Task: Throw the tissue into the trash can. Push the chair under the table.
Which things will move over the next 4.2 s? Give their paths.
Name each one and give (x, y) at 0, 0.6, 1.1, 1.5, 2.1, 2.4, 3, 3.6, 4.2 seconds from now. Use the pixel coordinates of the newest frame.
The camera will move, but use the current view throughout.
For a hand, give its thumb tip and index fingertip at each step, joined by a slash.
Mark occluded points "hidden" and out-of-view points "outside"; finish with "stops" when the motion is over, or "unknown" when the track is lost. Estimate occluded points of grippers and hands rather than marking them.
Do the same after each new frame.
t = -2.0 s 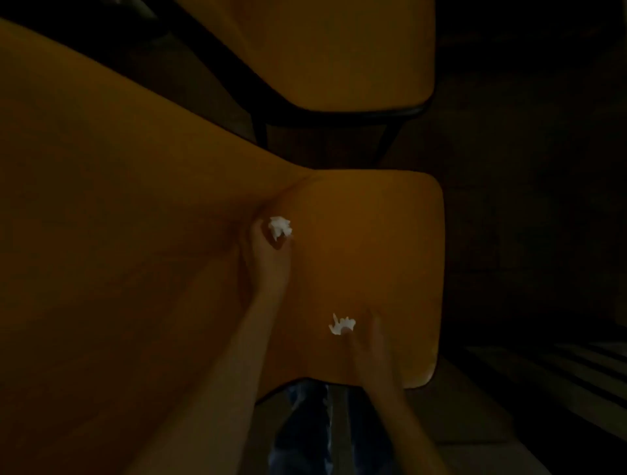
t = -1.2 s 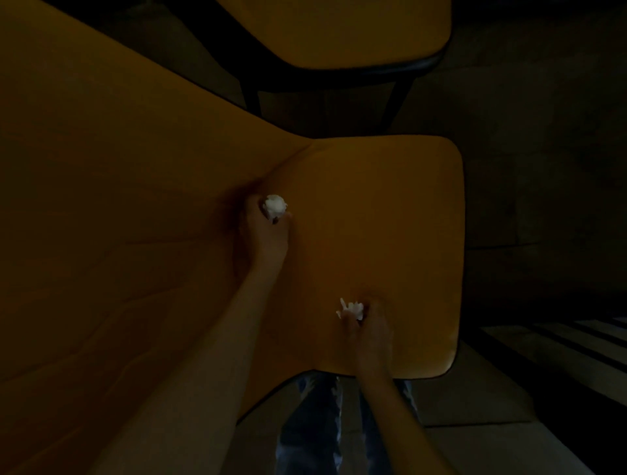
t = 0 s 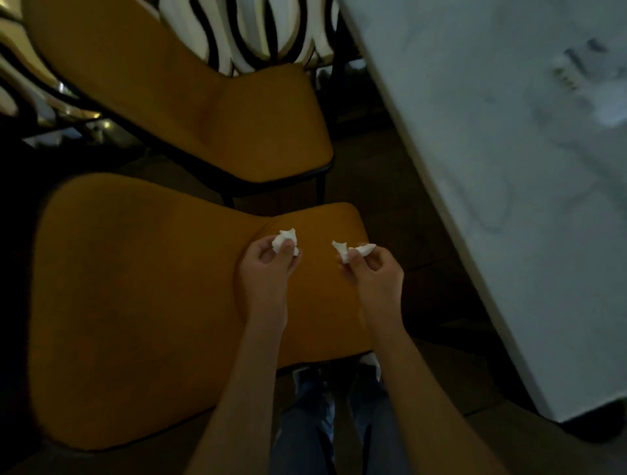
crumpled white tissue: (285, 241) (559, 313) outside outside outside (606, 394) (561, 388) hidden hidden
crumpled white tissue: (352, 251) outside outside outside outside outside (580, 407) hidden hidden
left hand: (288, 242)/(281, 236) (593, 328)/(572, 310) outside outside outside (621, 401)/(613, 394) (566, 392)/(557, 387) outside outside
right hand: (352, 251)/(357, 245) outside outside outside outside outside (597, 417)/(587, 417) outside outside

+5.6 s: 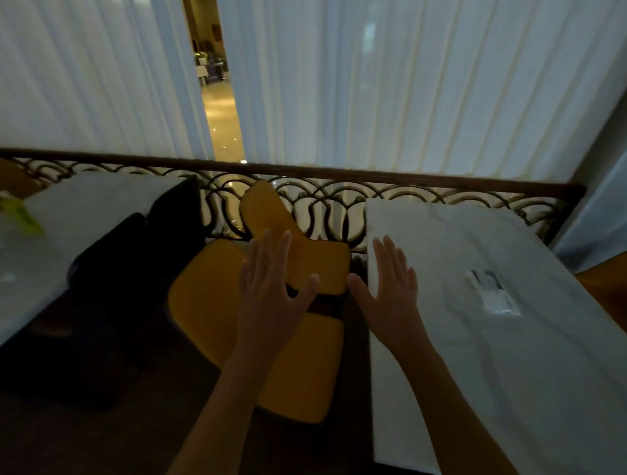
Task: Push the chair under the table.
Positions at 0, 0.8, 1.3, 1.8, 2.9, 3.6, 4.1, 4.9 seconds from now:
orange padded chair: (274, 353) (274, 353) (274, 353) (274, 353) (274, 353) (274, 353) (266, 361) (306, 366)
left hand: (316, 274)/(284, 229) (93, 223)/(59, 201) (103, 183)/(83, 167) (124, 162)/(119, 149) (240, 193)/(268, 190) (225, 248)/(239, 239) (219, 250)/(225, 257) (254, 255)/(262, 260)
right hand: (350, 273)/(377, 237) (121, 219)/(138, 192) (132, 191)/(147, 172) (150, 172)/(167, 160) (248, 217)/(263, 225) (188, 288)/(181, 313) (188, 285)/(185, 304) (230, 291)/(229, 306)

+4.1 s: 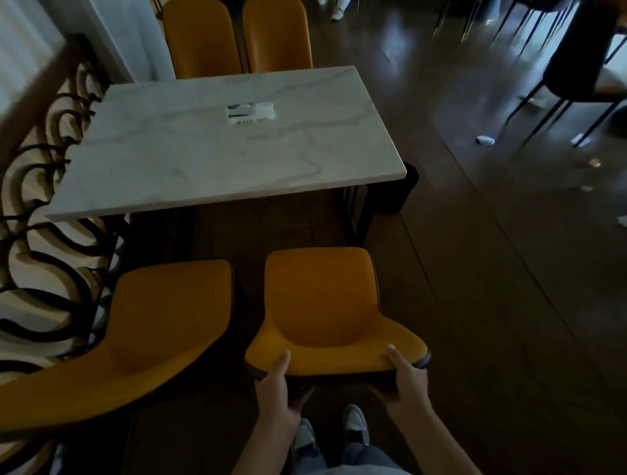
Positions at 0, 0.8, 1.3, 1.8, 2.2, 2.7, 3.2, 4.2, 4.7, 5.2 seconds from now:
orange padded chair: (325, 326) (317, 259) (326, 204) (328, 188) (330, 186) (330, 187) (330, 192) hidden hidden hidden
left hand: (293, 349)/(283, 358) (292, 280)/(280, 284) (303, 217)/(288, 228) (303, 193)/(288, 206) (304, 185)/(289, 198) (303, 174)/(290, 187) (297, 175)/(269, 187) outside outside outside
right hand: (383, 348)/(397, 351) (368, 278)/(377, 282) (369, 212)/(379, 218) (364, 188)/(376, 192) (362, 178)/(373, 183) (358, 170)/(368, 178) (363, 167)/(391, 175) (18, 305)/(5, 251) outside outside

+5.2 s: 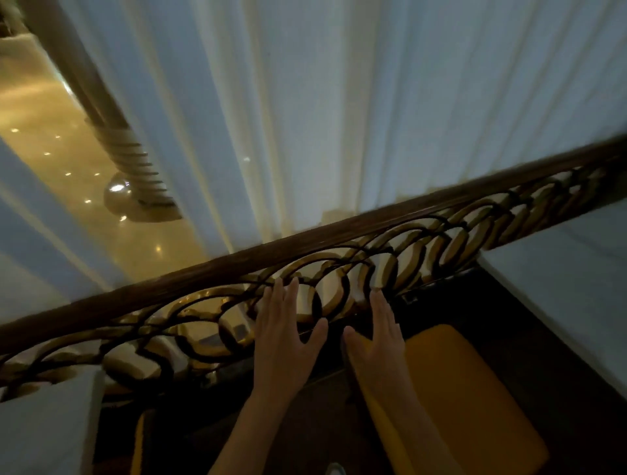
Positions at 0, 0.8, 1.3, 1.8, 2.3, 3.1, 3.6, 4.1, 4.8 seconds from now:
orange padded chair: (451, 406) (451, 406) (451, 406) (411, 418) (423, 412) (514, 397) (576, 391) (598, 384) (615, 373)
left hand: (323, 319)/(291, 277) (480, 334)/(476, 292) (423, 332)/(412, 310) (370, 355)/(354, 347) (379, 350)/(366, 340) (486, 334)/(472, 327) (549, 329)/(533, 323) (572, 323)/(551, 317) (560, 312)/(530, 300)
right hand: (345, 324)/(373, 288) (533, 396)/(602, 426) (475, 454)/outside outside outside (580, 472)/outside outside outside outside

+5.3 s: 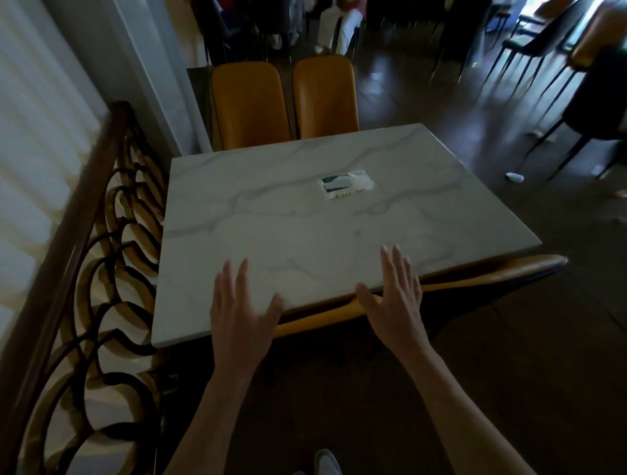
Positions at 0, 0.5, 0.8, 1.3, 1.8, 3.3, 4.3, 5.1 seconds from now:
left hand: (280, 291)/(244, 259) (433, 272)/(400, 212) (622, 265)/(582, 206) outside outside (521, 25)/(505, 13) (398, 7)/(385, 1) (323, 0)/outside
right hand: (358, 281)/(386, 245) (483, 270)/(527, 227) outside outside outside (532, 29)/(535, 15) (405, 4)/outside outside

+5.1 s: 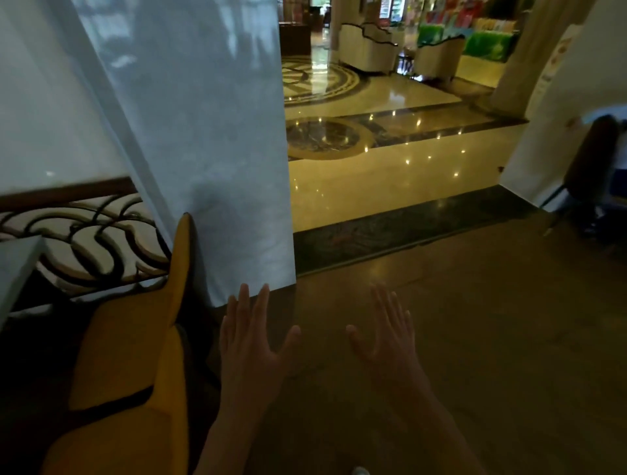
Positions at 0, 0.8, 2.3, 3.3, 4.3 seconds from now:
orange padded chair: (132, 431) (132, 431) (132, 431) (133, 453) outside
left hand: (299, 327)/(263, 283) (210, 259)/(163, 241) (167, 445)/outside (152, 459)/outside outside
right hand: (347, 326)/(372, 283) (239, 245)/(246, 212) (160, 342)/(165, 317) (159, 364)/(154, 362) outside/(10, 435)

